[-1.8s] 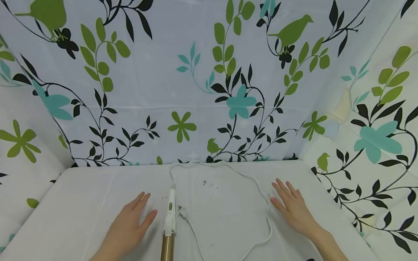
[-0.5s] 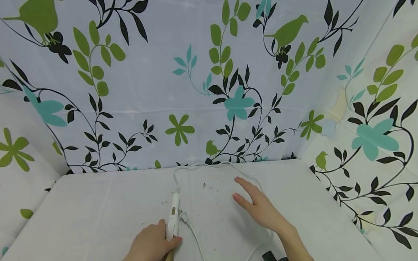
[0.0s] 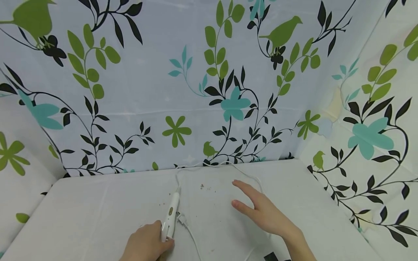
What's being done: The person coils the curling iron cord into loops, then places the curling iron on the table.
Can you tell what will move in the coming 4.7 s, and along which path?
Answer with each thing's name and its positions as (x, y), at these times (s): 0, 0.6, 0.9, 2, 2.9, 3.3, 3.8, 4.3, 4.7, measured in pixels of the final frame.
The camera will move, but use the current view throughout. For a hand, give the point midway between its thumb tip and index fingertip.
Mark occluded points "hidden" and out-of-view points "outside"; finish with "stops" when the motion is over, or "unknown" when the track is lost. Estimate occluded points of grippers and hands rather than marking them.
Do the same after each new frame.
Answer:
white and gold curling iron with cord: (168, 228) (171, 217) (171, 212) (173, 217) (185, 227) (183, 218) (178, 212) (173, 207) (169, 203)
left hand: (165, 241) (172, 218) (169, 212) (166, 217) (182, 227) (182, 217) (176, 214) (170, 209) (167, 205)
right hand: (229, 190) (230, 191) (229, 190) (233, 197) (221, 209) (217, 202) (209, 208) (206, 214) (206, 214)

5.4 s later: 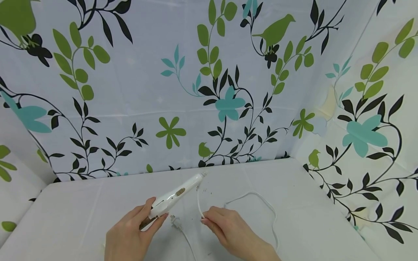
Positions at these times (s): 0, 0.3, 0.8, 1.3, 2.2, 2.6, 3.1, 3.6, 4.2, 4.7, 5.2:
white and gold curling iron with cord: (160, 206) (161, 210) (163, 213) (164, 219) (172, 221) (176, 223) (178, 227) (177, 229) (174, 222) (170, 218) (166, 213)
left hand: (160, 208) (160, 211) (159, 215) (159, 219) (167, 225) (176, 225) (180, 231) (179, 233) (177, 227) (172, 221) (167, 215)
right hand: (198, 223) (200, 225) (207, 220) (209, 214) (216, 201) (218, 197) (218, 199) (217, 201) (216, 196) (215, 205) (208, 205)

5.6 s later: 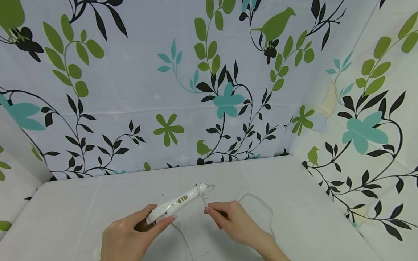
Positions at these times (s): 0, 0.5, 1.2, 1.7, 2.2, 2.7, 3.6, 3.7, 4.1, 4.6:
white and gold curling iron with cord: (162, 210) (160, 210) (160, 211) (164, 215) (167, 218) (171, 224) (179, 238) (181, 238) (180, 236) (180, 232)
left hand: (163, 213) (162, 211) (161, 214) (164, 219) (167, 225) (172, 230) (180, 241) (180, 242) (182, 239) (181, 235)
right hand: (201, 214) (196, 225) (205, 221) (204, 215) (208, 209) (211, 208) (210, 219) (212, 220) (213, 216) (208, 210)

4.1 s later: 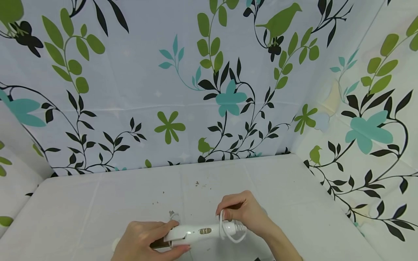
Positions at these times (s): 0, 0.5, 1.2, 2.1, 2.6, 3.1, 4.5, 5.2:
white and gold curling iron with cord: (182, 235) (181, 230) (176, 224) (168, 211) (164, 210) (157, 207) (168, 217) (176, 226)
left hand: (184, 238) (182, 234) (177, 227) (168, 214) (165, 211) (156, 208) (166, 221) (177, 230)
right hand: (215, 215) (209, 209) (207, 209) (202, 209) (198, 214) (199, 217) (208, 214) (210, 211)

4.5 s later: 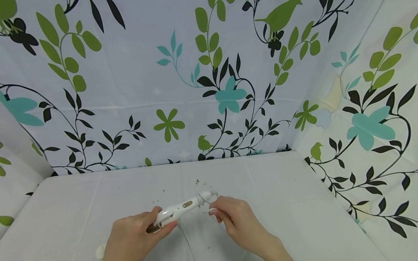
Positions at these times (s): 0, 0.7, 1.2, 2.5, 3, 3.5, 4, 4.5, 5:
white and gold curling iron with cord: (167, 216) (175, 225) (181, 233) (179, 229) (177, 222) (172, 215) (167, 209) stops
left hand: (165, 220) (177, 229) (182, 237) (179, 233) (177, 224) (173, 216) (168, 210) (165, 208) (164, 208)
right hand: (207, 213) (210, 209) (211, 211) (211, 209) (208, 204) (208, 207) (202, 203) (199, 210) (201, 217)

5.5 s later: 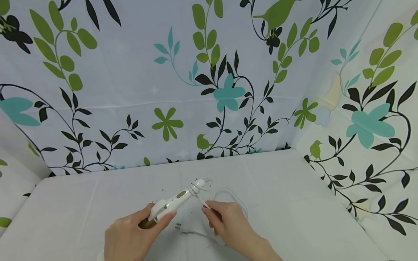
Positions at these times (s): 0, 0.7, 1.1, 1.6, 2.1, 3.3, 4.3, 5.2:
white and gold curling iron with cord: (163, 209) (151, 203) (151, 204) (151, 205) (141, 201) (159, 211) (181, 234) (183, 237)
left hand: (161, 207) (148, 204) (148, 205) (149, 207) (138, 202) (158, 216) (182, 239) (183, 240)
right hand: (202, 215) (195, 217) (198, 216) (198, 224) (198, 220) (199, 222) (210, 207) (219, 198)

